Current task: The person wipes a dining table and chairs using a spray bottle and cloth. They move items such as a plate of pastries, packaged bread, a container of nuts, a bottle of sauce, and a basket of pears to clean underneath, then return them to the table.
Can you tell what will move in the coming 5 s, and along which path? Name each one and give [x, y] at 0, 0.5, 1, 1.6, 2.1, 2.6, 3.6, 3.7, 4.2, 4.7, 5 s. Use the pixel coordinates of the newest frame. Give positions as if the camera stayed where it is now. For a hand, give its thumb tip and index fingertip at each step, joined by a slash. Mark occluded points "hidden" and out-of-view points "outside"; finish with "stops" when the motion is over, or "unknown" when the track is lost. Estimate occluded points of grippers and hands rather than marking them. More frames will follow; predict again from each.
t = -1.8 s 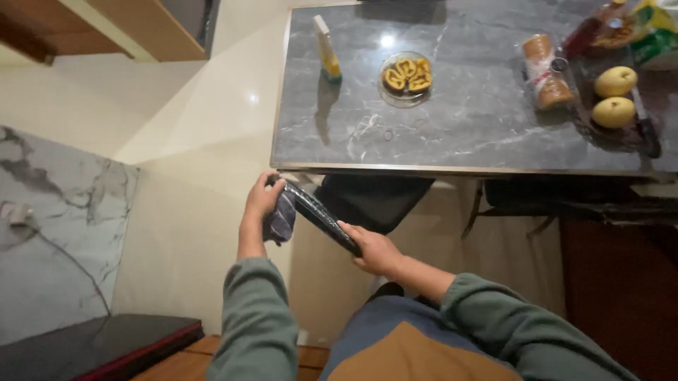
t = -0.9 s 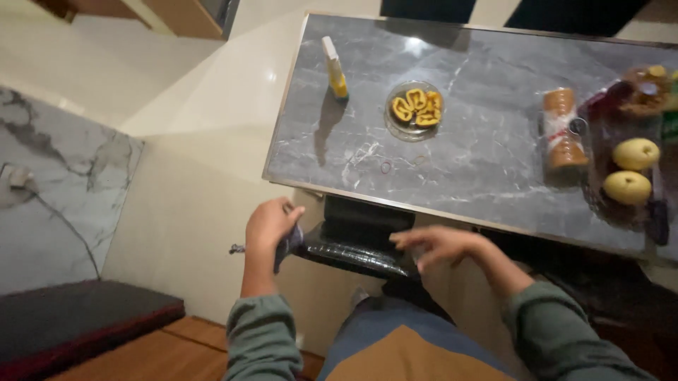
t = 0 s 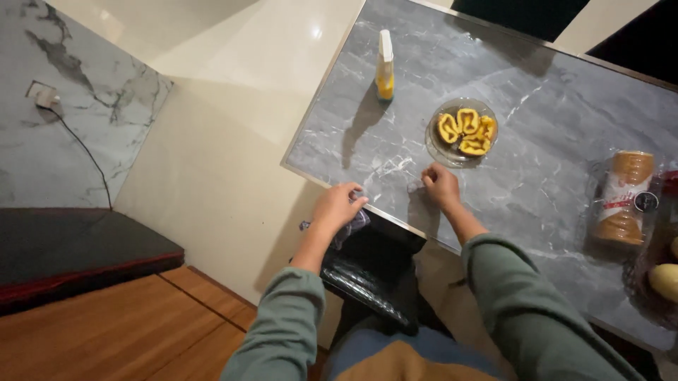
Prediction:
dark striped cloth: [352, 223] [346, 223] [364, 230] [415, 242] [546, 267] [533, 251] [570, 252] [593, 250] [591, 200] [575, 217] [522, 201]
packaged bread roll: [625, 199] [625, 199] [625, 199] [625, 199] [625, 199] [625, 199] [584, 188] [573, 189] [538, 177] [580, 140] [541, 141]
thin rubber bands: [420, 184] [409, 187] [389, 198] [456, 219] hidden hidden hidden hidden hidden hidden hidden
left hand: [364, 201]/[360, 192] [364, 201]/[363, 192] [391, 210]/[395, 194] [449, 222]/[450, 219] [500, 216]/[497, 221] [522, 200]/[522, 203] [545, 195]/[520, 196] [534, 196]/[511, 198] [475, 187]/[460, 188] [493, 158]/[484, 162] [470, 161]/[456, 164]
right hand: [425, 176]/[426, 174] [410, 183]/[414, 186] [393, 202]/[395, 191] [454, 221]/[465, 214] [556, 264]/[583, 269] [512, 248]/[527, 226] [568, 253]/[576, 225] [597, 247]/[622, 236] [573, 180]/[595, 170] [568, 210]/[598, 203] [502, 185]/[524, 172]

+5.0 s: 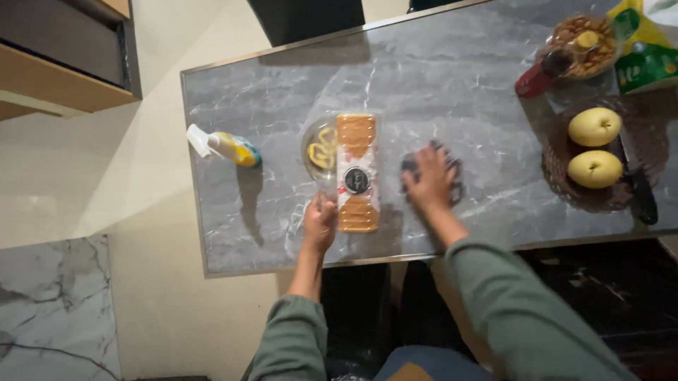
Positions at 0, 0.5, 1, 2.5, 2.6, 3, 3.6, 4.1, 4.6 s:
dark striped cloth: [431, 178] [504, 232] [463, 239] [585, 132] [588, 94] [590, 101] [454, 177] [373, 217] [336, 236]
packaged bread roll: [357, 174] [412, 168] [446, 159] [461, 141] [459, 140] [456, 144] [470, 147] stops
clear round container of nuts: [583, 47] [583, 47] [583, 47] [583, 47] [583, 47] [549, 66] [548, 74] stops
left hand: [338, 199]/[335, 203] [382, 187]/[375, 196] [424, 173]/[416, 182] [439, 162]/[434, 173] [438, 162]/[432, 172] [437, 166]/[429, 175] [415, 171]/[416, 181] [250, 231]/[257, 230] [219, 240]/[224, 239]
right hand: [405, 174]/[416, 152] [500, 223]/[519, 209] [458, 228]/[458, 215] [575, 105]/[586, 77] [577, 62]/[602, 28] [543, 87]/[562, 49] [435, 146]/[438, 137] [355, 215]/[363, 194] [338, 233]/[325, 219]

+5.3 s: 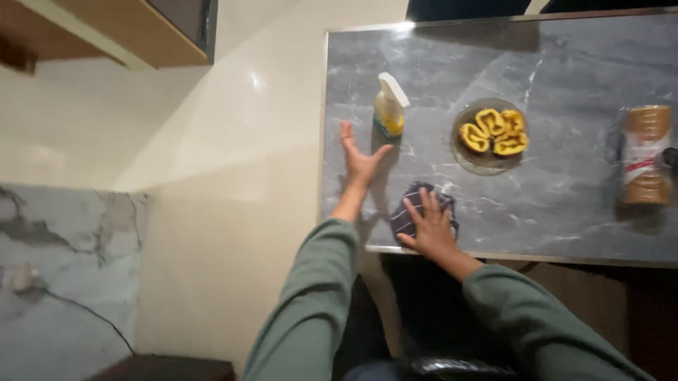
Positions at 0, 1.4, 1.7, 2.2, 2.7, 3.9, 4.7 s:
dark striped cloth: [424, 215] [327, 195] [455, 221] [305, 216] [470, 199] [351, 115] [340, 139]
yellow spray bottle with white nozzle: [390, 109] [268, 227] [274, 217] [263, 225] [255, 206] [278, 136] [300, 133]
thin rubber bands: hidden hidden [268, 189] [249, 197] [247, 176] [280, 106] [303, 103]
left hand: [390, 145]/[345, 121] [273, 217]/[269, 214] [279, 209]/[274, 208] [265, 210]/[259, 213] [259, 189]/[254, 194] [287, 121]/[280, 124] [311, 118]/[301, 122]
right hand: [400, 236]/[404, 200] [325, 205]/[313, 194] [435, 220]/[463, 208] [299, 226]/[295, 216] [452, 186]/[482, 181] [336, 119]/[338, 103] [481, 170]/[489, 169]

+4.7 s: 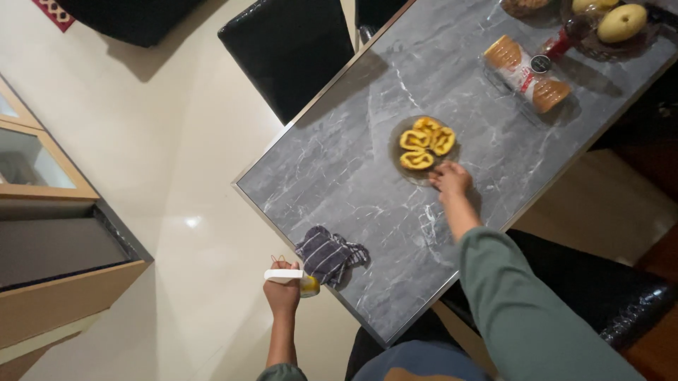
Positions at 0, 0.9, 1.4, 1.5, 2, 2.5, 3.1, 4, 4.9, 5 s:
dark striped cloth: [331, 255] [331, 255] [438, 195] [450, 185] [341, 188] [407, 159] [311, 288] [402, 293] [328, 152] [287, 184]
yellow spray bottle with white nozzle: [297, 280] [300, 290] [300, 286] [301, 281] [289, 281] [273, 318] [254, 358] [255, 350] [230, 237] [223, 227]
glass plate of pastries: [424, 147] [527, 144] stops
thin rubber bands: [279, 259] [283, 268] [286, 261] [287, 256] [274, 260] [253, 298] [238, 335] [244, 322] [227, 210] [216, 200]
left hand: [295, 264]/[291, 274] [302, 275]/[296, 281] [305, 269]/[297, 275] [307, 265]/[299, 271] [291, 266]/[286, 272] [274, 302]/[269, 309] [258, 342]/[251, 348] [261, 336]/[254, 339] [240, 225]/[233, 227] [233, 213]/[224, 217]
right hand: [439, 167]/[444, 161] [377, 219]/[375, 213] [420, 201]/[427, 186] [427, 187]/[449, 164] [327, 206]/[317, 180] [395, 164]/[403, 144] [306, 299]/[298, 290] [390, 300]/[402, 280] [324, 161]/[330, 146] [280, 194]/[279, 184]

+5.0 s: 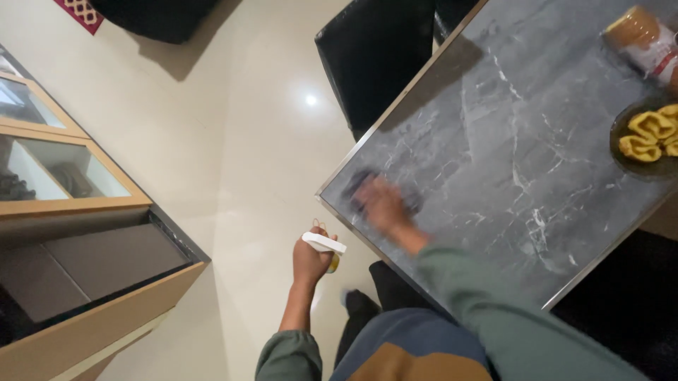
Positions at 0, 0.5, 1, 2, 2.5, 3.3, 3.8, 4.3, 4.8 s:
dark striped cloth: [376, 195] [523, 182] [317, 199] [449, 134] [330, 123] [297, 106] [338, 125] [303, 131] [400, 92]
yellow spray bottle with white nozzle: [327, 251] [292, 218] [260, 179] [306, 52] [223, 27] [241, 113] [263, 111] [265, 107] [246, 85]
black dining chair: [375, 58] [375, 58] [375, 58] [389, 45] [315, 38] [307, 24] stops
thin rubber bands: [317, 222] [287, 191] [264, 151] [233, 53] [217, 3] [243, 99] [267, 97] [272, 92] hidden
left hand: [336, 236]/[326, 239] [303, 207]/[294, 209] [274, 169]/[266, 169] [329, 48]/[320, 27] [241, 20]/[231, 10] [253, 109]/[253, 101] [276, 109]/[277, 101] [276, 103]/[280, 98] [249, 75]/[245, 78]
right hand: [367, 205]/[367, 195] [502, 174]/[536, 168] [300, 207]/[297, 197] [443, 128]/[458, 123] [327, 122]/[325, 114] [307, 113]/[292, 117] [333, 121]/[336, 120] [303, 135]/[311, 129] [379, 107]/[397, 85]

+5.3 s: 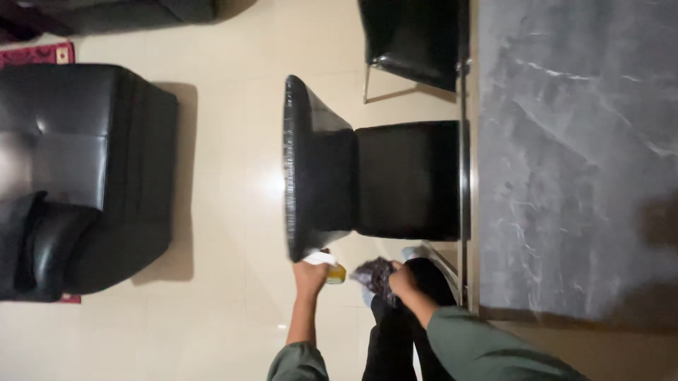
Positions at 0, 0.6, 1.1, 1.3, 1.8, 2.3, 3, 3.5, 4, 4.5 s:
dark striped cloth: [376, 278] [427, 271] [426, 265] [418, 260] [356, 208] [358, 94] [410, 70] outside [340, 24] [337, 17]
yellow spray bottle with white nozzle: [328, 267] [358, 213] [391, 198] [395, 197] [314, 149] [304, 4] outside outside [314, 29] [316, 15]
black dining chair: [344, 178] [397, 178] [425, 165] [430, 168] [439, 177] [439, 177] hidden hidden hidden hidden
black dining chair: [411, 40] [411, 40] [411, 40] [411, 40] [411, 40] [411, 40] outside outside stops
left hand: [330, 254]/[326, 250] [372, 187]/[369, 182] [405, 172]/[402, 168] [412, 178]/[412, 160] [330, 139]/[333, 116] outside outside outside [328, 25]/[327, 18] [328, 10]/[330, 13]
right hand: [389, 272]/[384, 262] [446, 278]/[443, 233] [444, 265]/[432, 226] [416, 246]/[430, 229] [362, 223]/[368, 200] [361, 110]/[371, 87] [422, 64]/[425, 62] outside [351, 6]/[357, 1] [336, 18]/[336, 13]

